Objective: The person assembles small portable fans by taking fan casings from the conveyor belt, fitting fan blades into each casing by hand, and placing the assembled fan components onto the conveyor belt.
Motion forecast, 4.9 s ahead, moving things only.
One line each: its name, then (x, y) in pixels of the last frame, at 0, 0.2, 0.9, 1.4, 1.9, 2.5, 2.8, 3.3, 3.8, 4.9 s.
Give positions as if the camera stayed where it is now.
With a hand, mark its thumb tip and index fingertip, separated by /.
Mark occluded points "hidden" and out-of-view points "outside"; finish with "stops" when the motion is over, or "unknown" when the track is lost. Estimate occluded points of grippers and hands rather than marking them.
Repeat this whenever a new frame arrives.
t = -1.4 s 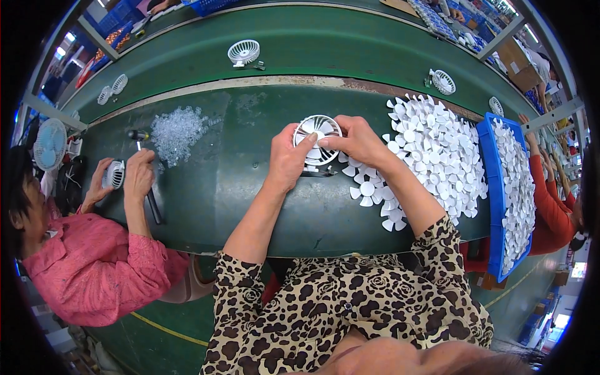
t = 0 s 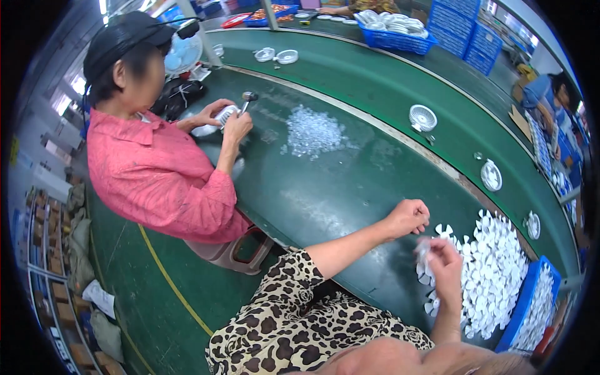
white round fan casing: (423, 118) (423, 118) (423, 118) (423, 118) (423, 118) (480, 152) (482, 180) (421, 206) (443, 218) (463, 222)
white plastic fan blade: (425, 253) (395, 245) (390, 239) (394, 241) (421, 258) (436, 269) (439, 263) (434, 281) (477, 268) (462, 221)
right hand: (428, 256)/(426, 245) (417, 240)/(397, 238) (400, 245)/(403, 234) (398, 258)/(411, 236) (374, 267)/(381, 251) (376, 271)/(375, 262) (379, 271)/(378, 256) (386, 268)/(382, 257) (420, 260)/(431, 243) (431, 222)/(439, 209)

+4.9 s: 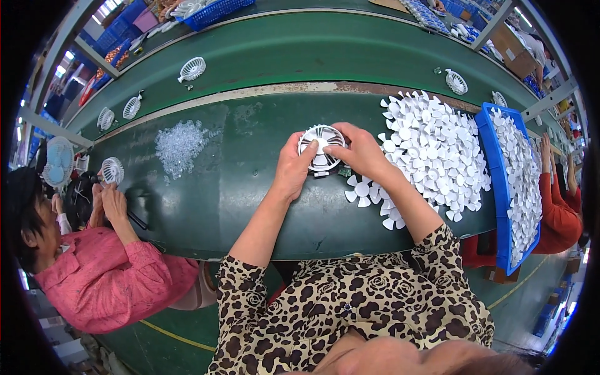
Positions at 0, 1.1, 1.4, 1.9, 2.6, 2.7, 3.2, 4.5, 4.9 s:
white round fan casing: (322, 147) (316, 149) (312, 146) (371, 58) stops
white round fan casing: (192, 68) (192, 68) (192, 68) (192, 68) (192, 68) (192, 68) (192, 68) (306, 119) (301, 133)
white round fan casing: (132, 107) (132, 107) (132, 107) (132, 107) (132, 107) (132, 107) (132, 107) (255, 121) (253, 133)
white plastic fan blade: (321, 145) (316, 146) (313, 146) (372, 58) stops
white plastic fan blade: hidden hidden hidden (351, 154) (317, 129) (308, 124) (297, 131) (325, 189) (335, 184)
left hand: (316, 141)/(316, 135) (312, 144)/(308, 135) (309, 142)/(304, 135) (314, 147)/(310, 139) (312, 145)/(311, 144) (307, 142)/(305, 143) (263, 96)/(256, 86) (257, 145)/(266, 132) (286, 122)/(290, 113)
right hand: (332, 149)/(334, 132) (321, 149)/(327, 134) (318, 148)/(326, 138) (357, 159)/(348, 145) (333, 157)/(325, 136) (326, 158)/(319, 136) (303, 152)/(299, 142) (300, 210)/(296, 198) (314, 185)/(318, 180)

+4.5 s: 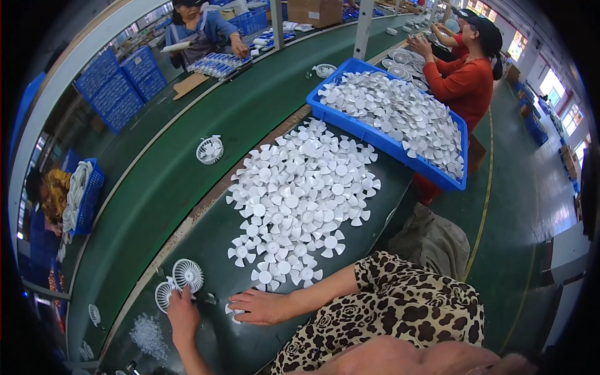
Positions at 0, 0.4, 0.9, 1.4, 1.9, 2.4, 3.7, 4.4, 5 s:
white round fan casing: (187, 275) (196, 287) (191, 283) (204, 283) (216, 277) (217, 276) (257, 107) stops
white round fan casing: (168, 296) (175, 303) (175, 303) (175, 303) (175, 303) (175, 303) (192, 289) (189, 293) (196, 293)
white plastic fan blade: (235, 312) (237, 302) (247, 310) (247, 291) (224, 261) (221, 265) (256, 107) stops
white plastic fan blade: hidden hidden hidden hidden hidden hidden (218, 280) (215, 271) (195, 295)
left hand: (187, 304)/(183, 291) (188, 273)/(184, 265) (178, 275)/(183, 272) (203, 278)/(204, 270) (209, 279)/(210, 272) (209, 282)/(201, 277) (186, 282)/(193, 279) (189, 283)/(192, 274) (200, 279)/(198, 272)
right hand: (249, 322)/(237, 319) (239, 303)/(237, 297) (254, 313)/(249, 309) (248, 305)/(233, 295) (225, 284)/(211, 276) (216, 282)/(213, 264) (235, 264)/(223, 258) (229, 265)/(221, 253) (207, 275)/(194, 263)

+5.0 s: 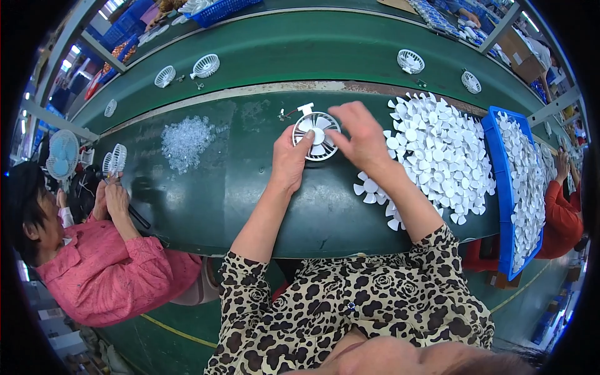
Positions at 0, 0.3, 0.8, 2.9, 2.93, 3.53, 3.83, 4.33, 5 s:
white round fan casing: (317, 136) (326, 148) (442, 59) stops
white round fan casing: (205, 66) (205, 66) (205, 66) (264, 51) (261, 54) (308, 120) (305, 125) (320, 138) (338, 145)
white plastic fan blade: (317, 136) (326, 147) (442, 58) stops
white plastic fan blade: hidden hidden hidden (357, 174) (357, 170) (341, 222) (356, 197) (350, 205) (343, 145)
left hand: (314, 132)/(313, 126) (321, 143)/(318, 135) (316, 139)/(315, 132) (263, 67)/(263, 60) (262, 71)/(261, 64) (318, 130)/(310, 122) (289, 119)/(283, 117) (303, 128)/(313, 127) (332, 140)/(332, 135)
right hand: (330, 135)/(332, 114) (328, 152)/(334, 143) (375, 153)/(375, 135) (341, 203)/(333, 188) (343, 199)/(335, 183) (322, 240)/(312, 227) (335, 202)/(330, 188) (345, 206)/(338, 191) (341, 155)/(342, 134)

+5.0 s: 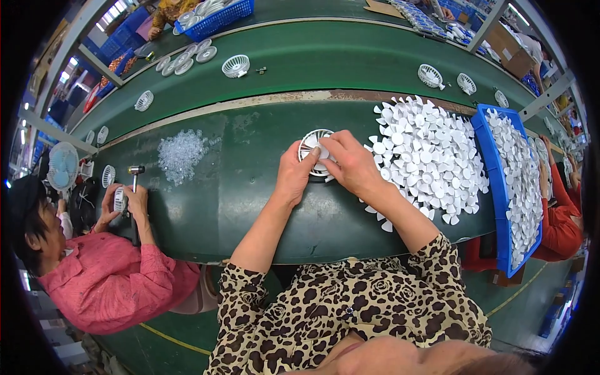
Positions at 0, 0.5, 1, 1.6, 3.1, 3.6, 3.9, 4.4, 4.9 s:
white round fan casing: (320, 153) (354, 128) (434, 74) stops
white round fan casing: (235, 66) (235, 66) (235, 66) (235, 66) (318, 160) (328, 162) (327, 165) (328, 164) (328, 159)
white plastic fan blade: (322, 152) (353, 127) (434, 73) stops
white plastic fan blade: hidden hidden (378, 149) (360, 167) (344, 198) (344, 191) (330, 173) (328, 162) (328, 157)
left hand: (318, 148)/(319, 143) (302, 140)/(302, 134) (351, 191)/(353, 187) (321, 174)/(326, 167) (288, 164)/(291, 159) (319, 149)/(316, 151) (317, 148)/(327, 153) (330, 158)/(329, 152) (318, 156)/(314, 148)
right hand: (328, 162)/(327, 142) (324, 134)/(331, 134) (374, 154)/(377, 145) (344, 171)/(339, 163) (337, 210)/(324, 202) (342, 187)/(335, 181) (339, 182)/(339, 163) (336, 174)/(336, 154) (328, 164)/(335, 162)

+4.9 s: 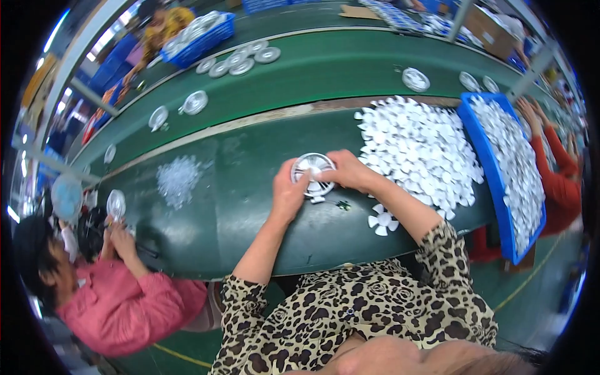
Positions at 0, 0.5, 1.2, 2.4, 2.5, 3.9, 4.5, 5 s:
white round fan casing: (313, 174) (362, 74) stops
white round fan casing: (195, 102) (195, 102) (195, 102) (195, 102) (195, 102) (289, 167) (304, 163) (315, 182)
white round fan casing: (158, 117) (158, 117) (158, 117) (186, 104) (183, 102) (246, 174) stops
white plastic fan blade: (313, 172) (362, 73) stops
white plastic fan blade: hidden (384, 138) (332, 219) (319, 198) (318, 197) (330, 203) (339, 225) (315, 186)
left hand: (307, 171)/(304, 163) (368, 236)/(376, 226) (321, 209)/(321, 196) (202, 109)/(195, 101) (201, 109)/(196, 101) (302, 153)/(309, 149) (291, 154)/(298, 152) (303, 170)/(314, 172)
right hand: (318, 178)/(326, 175) (392, 147)/(392, 138) (338, 233)/(343, 225) (324, 212)/(315, 197) (324, 212)/(316, 198) (342, 209)/(328, 201) (342, 231)/(338, 215) (321, 194)/(318, 176)

